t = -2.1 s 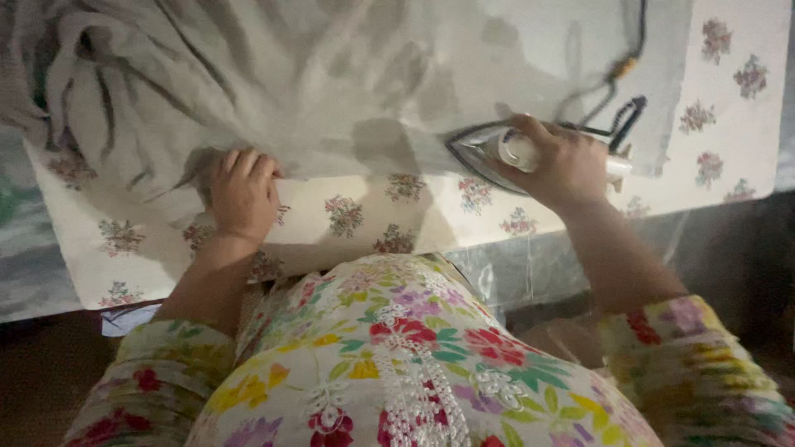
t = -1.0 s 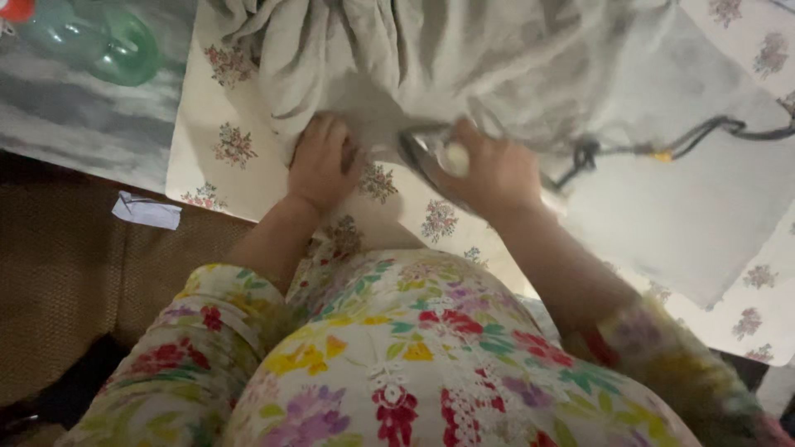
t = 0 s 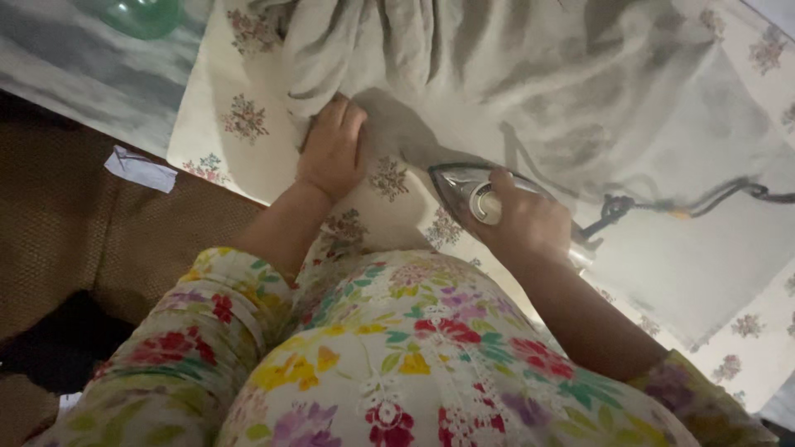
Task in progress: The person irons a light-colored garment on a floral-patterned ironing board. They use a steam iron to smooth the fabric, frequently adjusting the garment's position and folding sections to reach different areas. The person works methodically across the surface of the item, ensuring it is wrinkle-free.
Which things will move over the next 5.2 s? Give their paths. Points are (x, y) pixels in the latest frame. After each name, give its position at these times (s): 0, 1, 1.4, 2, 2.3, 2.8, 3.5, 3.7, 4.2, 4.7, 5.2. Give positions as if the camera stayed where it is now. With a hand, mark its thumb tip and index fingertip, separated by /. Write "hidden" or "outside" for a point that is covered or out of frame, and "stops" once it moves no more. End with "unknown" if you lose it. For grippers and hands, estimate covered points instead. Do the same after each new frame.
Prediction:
steam iron: (507, 214) (461, 170) (478, 192) (477, 189) (471, 182) (487, 130) (585, 68) (615, 26) (543, 175) (628, 51) (642, 22)
left hand: (364, 132)/(362, 119) (359, 130)/(356, 114) (357, 129)/(350, 110) (358, 125)/(350, 115) (355, 123)/(347, 111) (353, 121)/(339, 107) (430, 163)/(445, 127) (428, 164)/(445, 124) (431, 139)/(422, 104) (435, 150)/(441, 110) (442, 144)/(449, 106)
right hand: (456, 206)/(492, 178) (414, 163)/(447, 132) (425, 191)/(453, 142) (425, 192)/(454, 142) (424, 185)/(455, 147) (439, 117)/(479, 94) (550, 32)/(594, 15) outside (500, 148)/(535, 131) (596, 18)/(641, 3) outside

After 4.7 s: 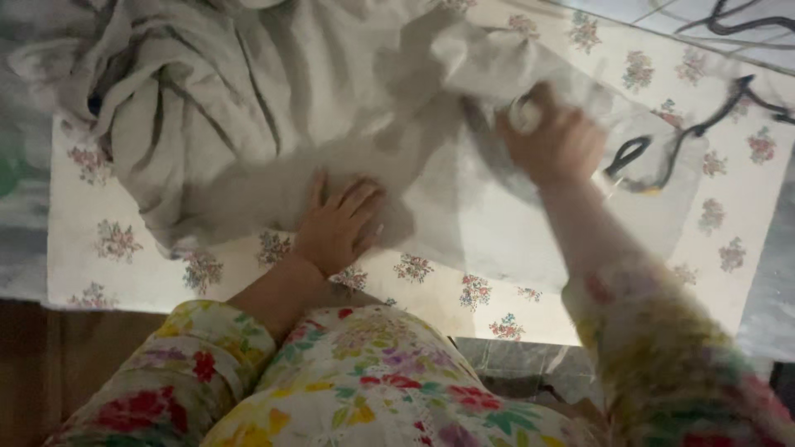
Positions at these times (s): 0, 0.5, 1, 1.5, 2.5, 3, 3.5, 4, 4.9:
steam iron: (532, 137) (540, 112) (475, 253) (502, 145) (458, 175) (441, 261) (448, 185) (519, 169) (599, 89)
left hand: (379, 230)/(381, 193) (384, 225)/(387, 191) (369, 224)/(365, 206) (333, 211)/(322, 190) (330, 209)/(321, 190) (327, 205)/(316, 188) (319, 205)/(308, 189) (297, 193)/(284, 173) (451, 191)/(444, 130)
right hand: (500, 113)/(534, 98) (516, 71)/(551, 57) (438, 231)/(464, 206) (471, 107)/(512, 95) (416, 146)/(451, 132) (395, 259)/(423, 226) (408, 155)/(448, 138) (491, 132)/(530, 126) (580, 44)/(628, 38)

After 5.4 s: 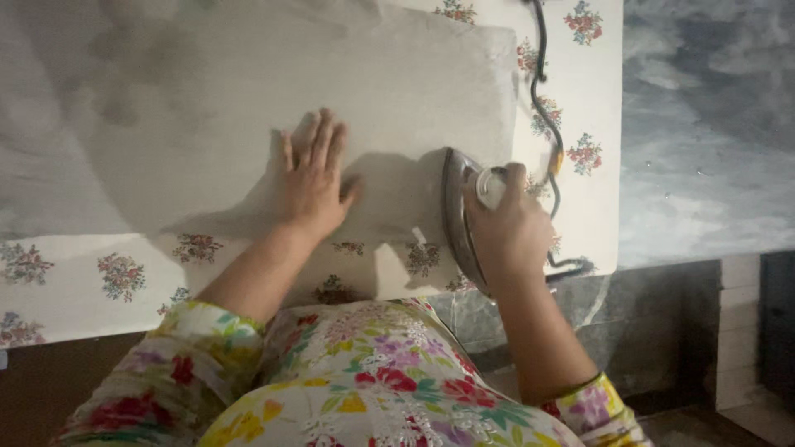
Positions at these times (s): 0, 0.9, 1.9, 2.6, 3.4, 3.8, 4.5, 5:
steam iron: (487, 217) (561, 107) (634, 140) (611, 103) (564, 142) (379, 217) (366, 142) (397, 117)
light grey garment: (236, 112) (236, 112) (117, 94) (150, 122) (228, 148) (229, 170) (159, 119) (180, 123)
left hand: (365, 182)/(343, 127) (359, 224)/(406, 188) (341, 237)/(343, 179) (391, 226)/(389, 177) (304, 154)/(289, 108) (287, 129)/(273, 77) (219, 18)/outside (260, 54)/(260, 31)
right hand: (467, 182)/(506, 172) (554, 63)/(608, 54) (464, 48)/(478, 54) (618, 79)/(691, 28) (553, 119)/(588, 63) (359, 199)/(391, 154) (357, 121)/(399, 94) (396, 77)/(441, 55)

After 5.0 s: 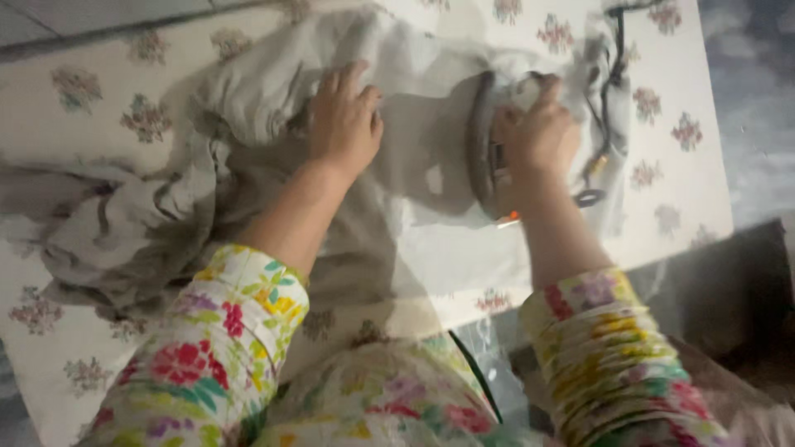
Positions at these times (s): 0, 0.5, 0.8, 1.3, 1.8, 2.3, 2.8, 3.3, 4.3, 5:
steam iron: (515, 143) (507, 104) (496, 78) (471, 43) (489, 188) (480, 275) (513, 195) (563, 115) (504, 259) (457, 196)
light grey garment: (379, 186) (366, 167) (379, 170) (412, 166) (398, 206) (398, 206) (398, 206) (398, 206) (430, 202) (392, 207)
left hand: (377, 113)/(376, 93) (300, 60)/(304, 3) (304, 25)/(297, 12) (405, 197)/(390, 182) (395, 266)/(385, 234) (400, 290)/(397, 248) (420, 318)/(421, 289) (426, 334)/(415, 303) (355, 207)/(321, 167) (223, 174)/(208, 123)
right hand: (504, 108)/(547, 81) (477, 112)/(495, 59) (461, 90)/(473, 36) (431, 30)/outside (456, 164)/(481, 129) (447, 261)/(474, 229) (484, 172)/(515, 145) (545, 66)/(578, 71) (476, 255)/(495, 214) (422, 194)/(437, 155)

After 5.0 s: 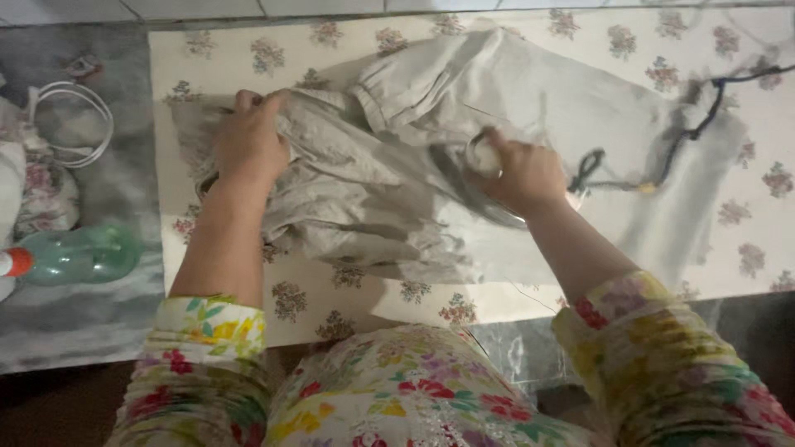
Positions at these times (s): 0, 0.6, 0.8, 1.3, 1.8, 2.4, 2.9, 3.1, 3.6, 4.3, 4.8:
steam iron: (497, 178) (379, 138) (356, 125) (420, 122) (440, 163) (491, 129) (441, 96) (393, 73) (392, 88) (381, 74) (373, 122)
light grey garment: (435, 174) (441, 166) (439, 158) (435, 163) (416, 165) (418, 151) (395, 156) (393, 154) (391, 162) (383, 161) (403, 158)
left hand: (278, 138)/(270, 90) (255, 128)/(239, 123) (222, 121)/(220, 122) (210, 126)/(213, 115) (326, 135)/(318, 115) (311, 66)/(239, 19) (278, 25)/(260, 10) (280, 56)/(248, 31) (272, 121)/(231, 100) (271, 120)/(234, 97) (259, 111)/(241, 97)
right hand: (462, 175)/(480, 138) (345, 147)/(350, 99) (320, 130)/(324, 79) (384, 122)/(404, 71) (405, 162)/(414, 120) (458, 138)/(470, 97) (404, 98)/(418, 52) (357, 80)/(369, 28) (359, 85)/(365, 26) (347, 69)/(357, 15) (335, 122)/(349, 76)

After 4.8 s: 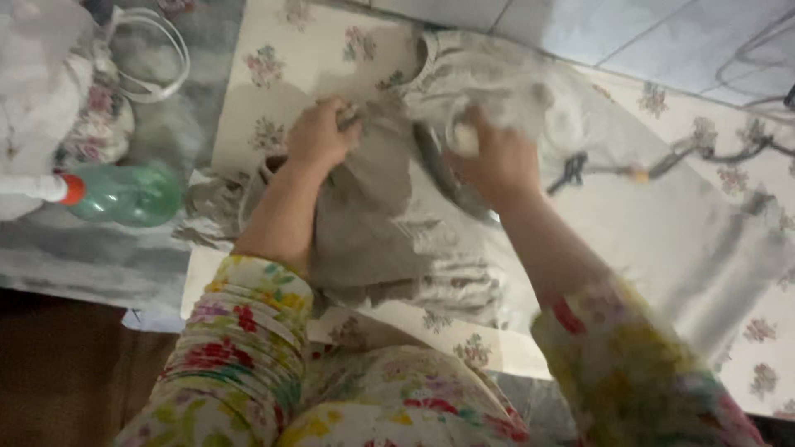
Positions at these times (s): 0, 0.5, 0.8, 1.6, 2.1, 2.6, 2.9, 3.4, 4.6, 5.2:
steam iron: (478, 164) (431, 178) (461, 203) (552, 220) (612, 149) (522, 255) (521, 264) (539, 328) (585, 225) (576, 196)
light grey garment: (484, 199) (511, 209) (498, 202) (476, 198) (476, 198) (476, 198) (476, 198) (477, 218) (453, 211) (431, 205)
left hand: (359, 128)/(343, 112) (350, 125)/(343, 118) (379, 148)/(335, 116) (371, 140)/(340, 116) (370, 142)/(338, 116) (362, 147)/(331, 124) (360, 154)/(328, 127) (438, 305)/(446, 252) (398, 94)/(360, 69) (343, 18)/(323, 3)
right hand: (443, 156)/(466, 119) (400, 173)/(420, 139) (430, 193)/(450, 154) (528, 205)/(553, 176) (590, 119)/(636, 102) (497, 238)/(522, 222) (496, 244)/(522, 228) (514, 301)/(547, 283) (567, 205)/(601, 165) (549, 192)/(570, 150)

